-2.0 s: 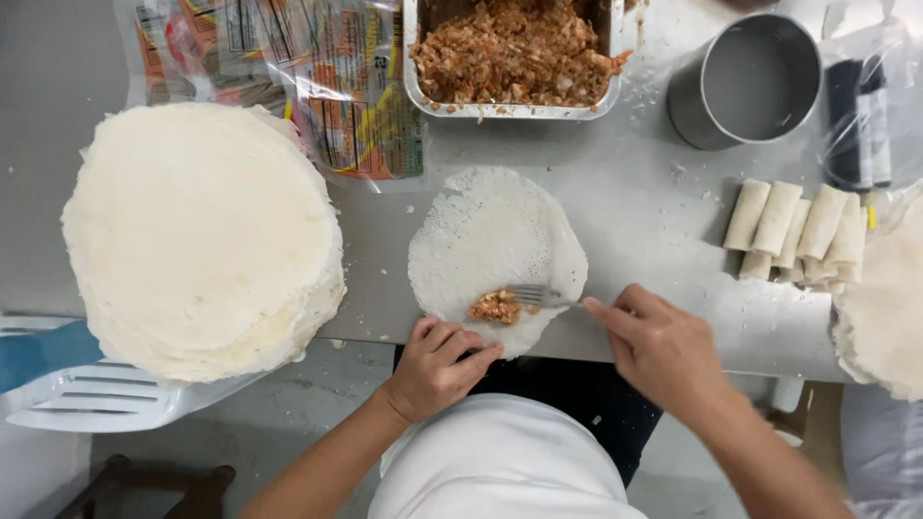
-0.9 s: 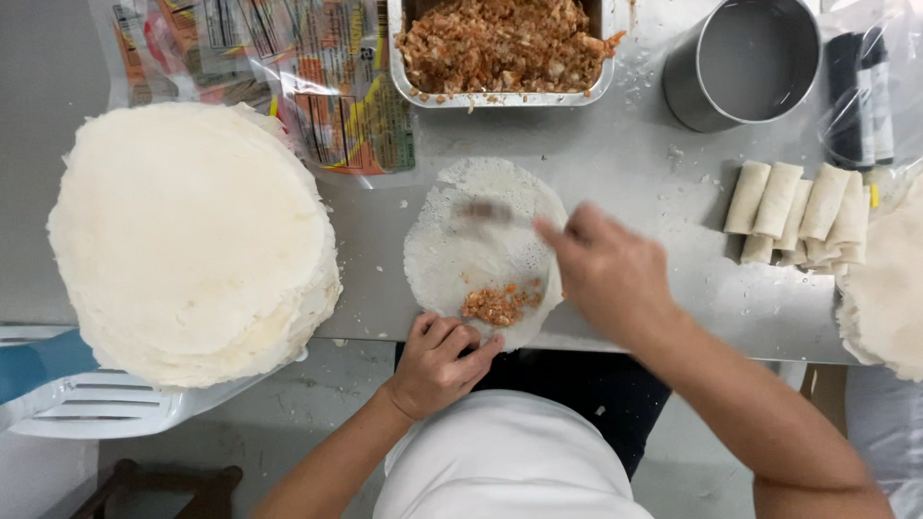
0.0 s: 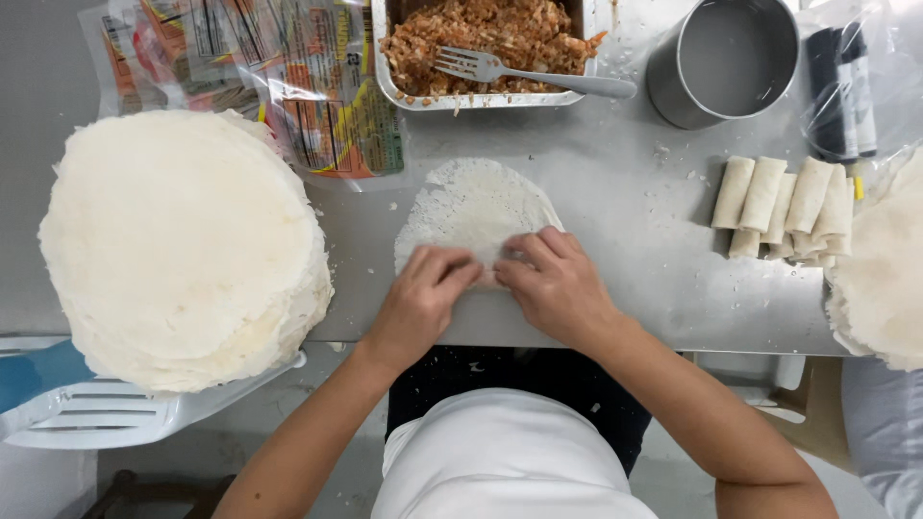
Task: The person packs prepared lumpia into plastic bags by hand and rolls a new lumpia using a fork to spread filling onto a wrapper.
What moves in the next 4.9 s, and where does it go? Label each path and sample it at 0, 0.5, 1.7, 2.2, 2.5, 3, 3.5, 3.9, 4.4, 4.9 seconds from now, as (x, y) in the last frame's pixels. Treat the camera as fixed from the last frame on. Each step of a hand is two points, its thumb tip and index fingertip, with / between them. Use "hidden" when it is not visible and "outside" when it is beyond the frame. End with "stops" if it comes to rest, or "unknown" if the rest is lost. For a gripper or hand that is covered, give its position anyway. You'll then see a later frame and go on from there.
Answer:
thin white lumpia wrapper: (479, 228) (507, 232) (495, 263) (494, 271) (495, 262) (497, 252) (495, 243) (499, 224) (508, 279) (802, 184)
left hand: (468, 277)/(479, 265) (470, 294)/(483, 285) (495, 324)/(501, 313) (497, 335)/(486, 333) (479, 324)/(483, 303) (483, 294)/(492, 277) (472, 262)/(485, 253) (470, 225)/(486, 215) (494, 294)/(501, 273) (485, 356)/(474, 339)
right hand: (497, 278)/(494, 272) (474, 319)/(477, 283) (590, 236)/(587, 168) (487, 244)/(474, 186) (508, 320)/(511, 302) (505, 287)/(511, 281) (509, 257)/(516, 253) (506, 219)/(513, 210) (512, 291)/(511, 270) (757, 219)/(805, 206)

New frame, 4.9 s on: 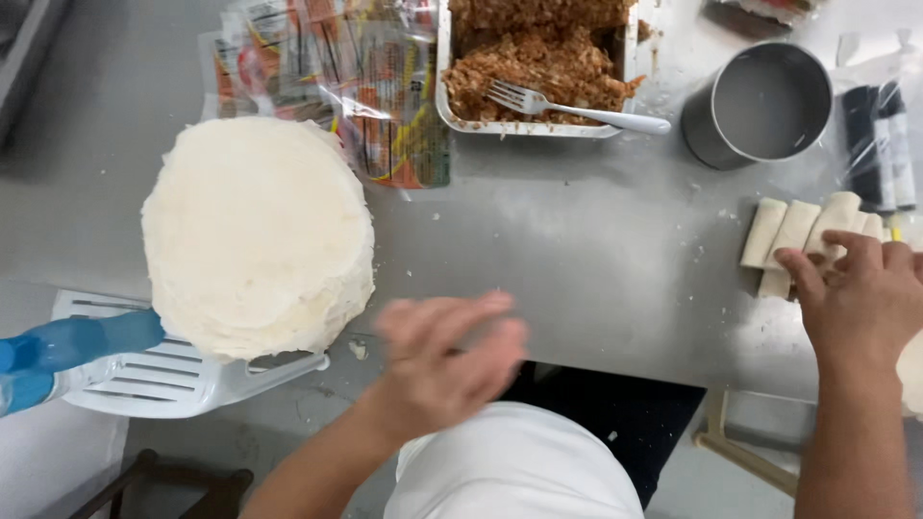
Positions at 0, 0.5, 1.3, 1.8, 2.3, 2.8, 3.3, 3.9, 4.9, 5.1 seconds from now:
metal fork: (577, 111) (577, 111) (577, 111) (568, 96) (551, 96) (569, 297) (579, 321) (566, 296) (598, 119) (598, 119)
thin white lumpia wrapper: hidden (255, 196) (535, 281) (528, 269) (525, 266) (521, 269) (524, 271) (524, 270) (533, 242) (529, 243)
left hand: (511, 349)/(503, 329) (220, 208)/(238, 214) (525, 232)/(529, 199) (530, 379)/(557, 308) (506, 327)/(547, 310) (501, 347)/(506, 354) (502, 349)/(507, 350) (504, 351)/(506, 353) (504, 278)/(508, 273) (475, 304)/(479, 296)
right hand: (787, 257)/(836, 249) (669, 256)/(686, 231) (566, 192)/(567, 180) (602, 131)/(588, 97) (610, 114)/(576, 88) (617, 311)/(594, 302) (619, 335)/(599, 327) (603, 316)/(586, 304) (522, 305)/(514, 290) (502, 324)/(504, 294)

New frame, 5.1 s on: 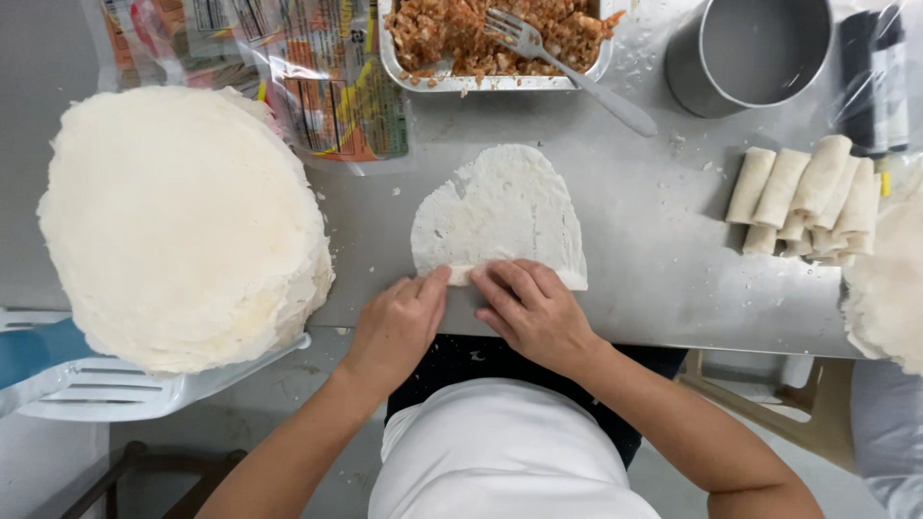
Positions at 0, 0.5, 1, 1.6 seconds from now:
thin white lumpia wrapper: (499, 221) (528, 223) (512, 218) (505, 264)
left hand: (444, 291)/(449, 282) (506, 299)/(517, 287) (499, 281)/(500, 294) (511, 335)/(491, 338)
right hand: (475, 311)/(475, 278) (553, 296)/(552, 286) (730, 63)/(734, 61) (498, 269)/(494, 197)

